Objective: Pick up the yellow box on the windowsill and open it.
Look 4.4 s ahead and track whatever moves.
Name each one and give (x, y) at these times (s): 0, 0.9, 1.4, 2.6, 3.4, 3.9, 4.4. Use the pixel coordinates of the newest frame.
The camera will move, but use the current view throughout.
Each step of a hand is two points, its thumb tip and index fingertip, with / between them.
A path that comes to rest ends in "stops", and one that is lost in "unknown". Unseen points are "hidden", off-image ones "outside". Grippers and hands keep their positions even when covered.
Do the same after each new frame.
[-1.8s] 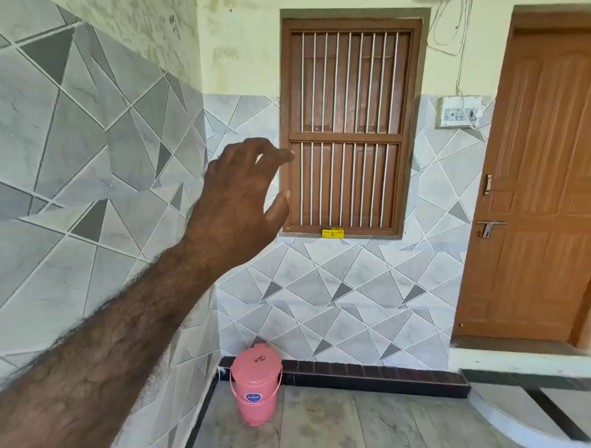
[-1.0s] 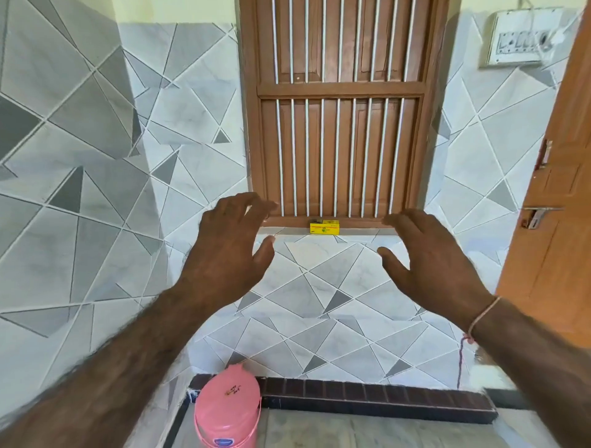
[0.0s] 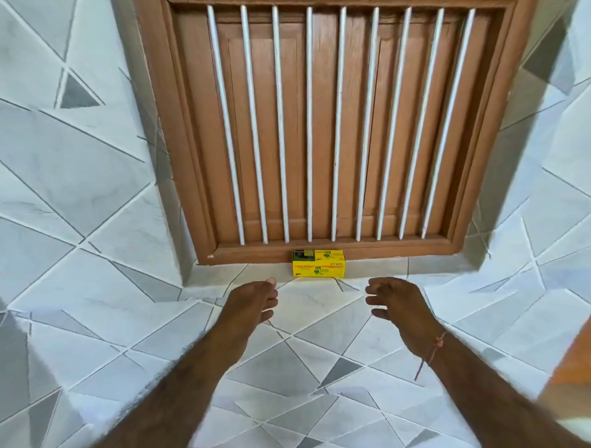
yellow cardboard box: (319, 264) (316, 253) (305, 250) (312, 244) (300, 250) (299, 254) (298, 255)
left hand: (275, 280)/(277, 287) (300, 250)/(293, 247) (284, 246)/(279, 237) (291, 229)/(298, 235) (283, 231)/(285, 237) (283, 235)/(287, 246) (282, 236)/(287, 247)
right hand: (376, 290)/(368, 286) (341, 242)/(339, 244) (335, 240)/(327, 239) (339, 237)/(331, 232) (320, 257)/(323, 236) (318, 250)/(316, 224) (317, 249)/(315, 224)

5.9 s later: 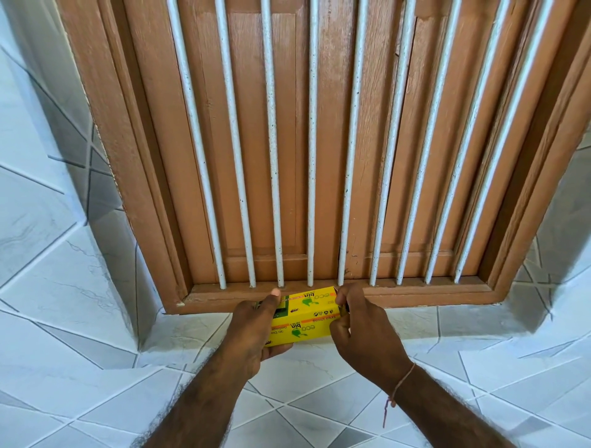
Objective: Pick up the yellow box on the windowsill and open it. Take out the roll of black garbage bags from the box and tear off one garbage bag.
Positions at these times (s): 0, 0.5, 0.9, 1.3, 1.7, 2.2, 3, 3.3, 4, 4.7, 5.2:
yellow cardboard box: (298, 316) (295, 317) (292, 320) (293, 316) (313, 304) (330, 285) (314, 287) (318, 280) (241, 316) (258, 316) (245, 316)
roll of black garbage bags: hidden hidden hidden hidden hidden hidden hidden (367, 292) (376, 315) (358, 300) (339, 306)
left hand: (277, 289)/(280, 303) (276, 288)/(278, 305) (273, 290)/(272, 307) (272, 287)/(275, 304) (306, 261)/(285, 263) (341, 251)/(316, 234) (307, 242)/(281, 242) (301, 237)/(278, 242) (223, 285)/(221, 298) (257, 308)/(239, 304) (344, 323)/(338, 293)
right hand: (338, 317)/(336, 303) (347, 306)/(341, 302) (358, 300)/(344, 306) (342, 306)/(338, 302) (339, 308)/(315, 301) (336, 311)/(321, 298) (342, 313)/(325, 291) (351, 295)/(333, 287) (392, 308)/(389, 308) (370, 297)/(357, 299) (344, 313)/(320, 305)

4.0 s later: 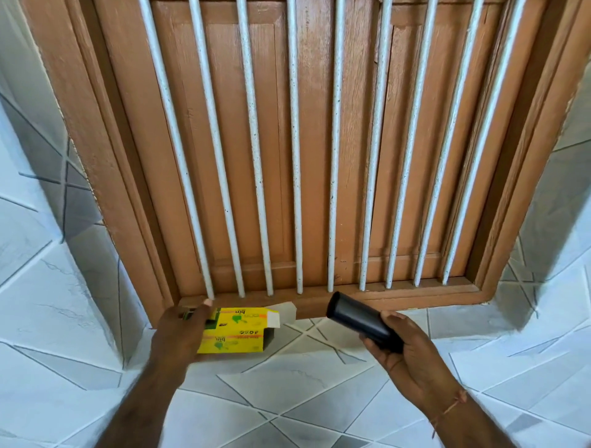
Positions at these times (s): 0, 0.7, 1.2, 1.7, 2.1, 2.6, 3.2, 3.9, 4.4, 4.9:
yellow cardboard box: (226, 330) (243, 328) (222, 337) stops
roll of black garbage bags: (365, 321) (346, 307) (327, 314) (333, 318) (331, 325) (326, 335) (324, 337) (325, 339) (325, 334) (345, 303)
left hand: (209, 298)/(207, 311) (246, 319)/(227, 315) (332, 332)/(325, 301) (294, 324)/(311, 308) (295, 320)/(309, 303) (282, 343)/(305, 329) (303, 329)/(313, 326) (311, 339)/(310, 339) (313, 338)/(311, 345) (334, 343)/(334, 343)
right hand: (380, 314)/(377, 313) (358, 303)/(346, 306) (332, 321)/(309, 314) (327, 301)/(320, 314) (327, 306)/(320, 329) (323, 315)/(315, 340) (324, 319)/(318, 342) (324, 320)/(316, 345) (326, 314)/(320, 336) (347, 291)/(333, 305)

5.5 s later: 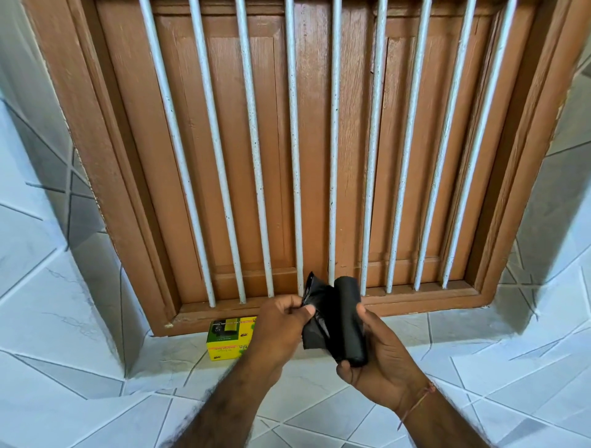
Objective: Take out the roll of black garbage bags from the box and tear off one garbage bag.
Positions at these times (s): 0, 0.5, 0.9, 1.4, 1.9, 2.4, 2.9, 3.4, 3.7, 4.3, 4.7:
roll of black garbage bags: (350, 321) (365, 333) (376, 343) (376, 343) (392, 351) (397, 347) (373, 332) (387, 339) (393, 338) (379, 344) (369, 345)
single black garbage bag: (319, 314) (293, 310) (279, 330) (291, 365) (311, 346) (290, 351) (295, 384) (305, 350) (295, 353) (298, 377) (302, 384)
left hand: (311, 307)/(320, 313) (245, 283)/(252, 286) (211, 294)/(213, 304) (292, 288)/(288, 267) (331, 302)/(327, 312) (259, 323)/(249, 334) (345, 318)/(344, 313) (319, 308)/(311, 314) (296, 313)/(289, 318) (336, 310)/(336, 323) (333, 305)/(332, 318)
right hand: (348, 308)/(325, 315) (344, 317)/(338, 313) (358, 327)/(351, 319) (367, 338)/(344, 307) (373, 334)/(355, 326) (383, 338)/(366, 329) (362, 327)/(336, 307) (371, 325)/(357, 317) (373, 324)/(360, 313) (353, 328)/(344, 307) (348, 318)/(342, 302)

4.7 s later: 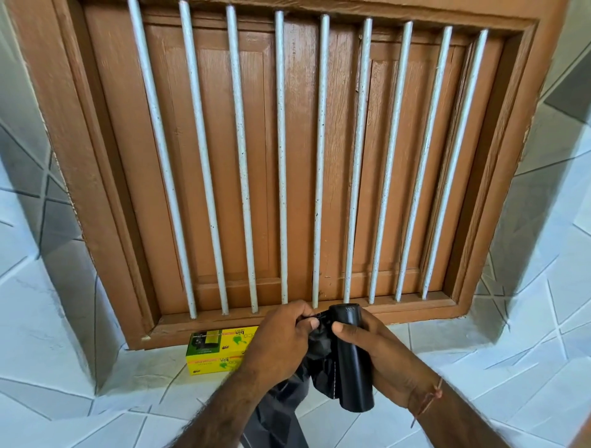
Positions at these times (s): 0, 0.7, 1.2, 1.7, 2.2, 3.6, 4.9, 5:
yellow cardboard box: (223, 349) (223, 349) (224, 348) (270, 352) (291, 346) (298, 320) (286, 314) (283, 318)
roll of black garbage bags: (352, 357) (365, 329) (369, 346) (350, 348) (314, 291) (325, 307) hidden hidden
single black garbage bag: (284, 397) (291, 386) (247, 439) (256, 430) (270, 408) (290, 398) (272, 384) (269, 386)
left hand: (317, 316)/(316, 330) (283, 308)/(293, 317) (266, 351)/(276, 323) (260, 345)/(287, 318) (304, 360)/(273, 302) (321, 340)/(293, 300) (295, 333)/(287, 307) (284, 334)/(286, 305)
right hand: (331, 329)/(326, 313) (356, 296)/(353, 296) (362, 319)/(373, 307) (340, 322)/(353, 307) (320, 264)/(333, 253) (301, 308)/(326, 284) (292, 322)/(298, 276) (293, 319)/(295, 291)

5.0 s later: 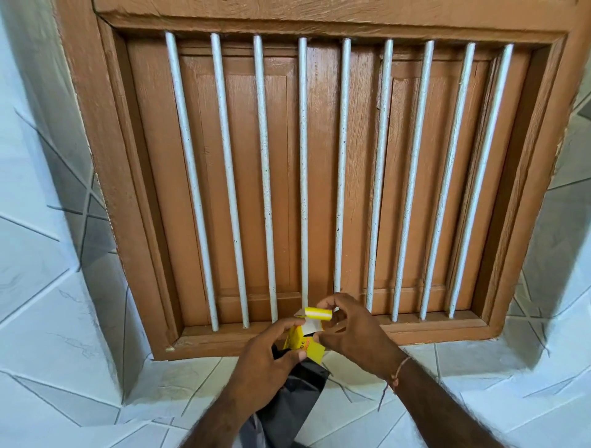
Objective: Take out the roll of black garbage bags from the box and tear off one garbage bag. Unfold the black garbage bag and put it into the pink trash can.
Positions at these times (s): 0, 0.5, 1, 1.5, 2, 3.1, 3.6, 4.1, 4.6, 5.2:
yellow cardboard box: (307, 336) (301, 336) (299, 337) (305, 337) (318, 334) (332, 359) stops
single black garbage bag: (291, 405) (287, 408) (285, 410) (286, 417) (300, 422) (297, 442) (287, 426) outside outside hidden
left hand: (306, 351)/(308, 322) (301, 350)/(294, 321) (300, 350)/(291, 322) (305, 350)/(294, 321) (321, 347)/(311, 319) (304, 368)/(309, 364) (285, 336)/(290, 356) (178, 290)/(187, 308) unknown
right hand: (314, 336)/(316, 307) (306, 325)/(308, 319) (304, 327)/(302, 327) (308, 334)/(306, 326) (315, 338)/(329, 336) (360, 353)/(365, 357) (316, 385)/(337, 360) outside unknown

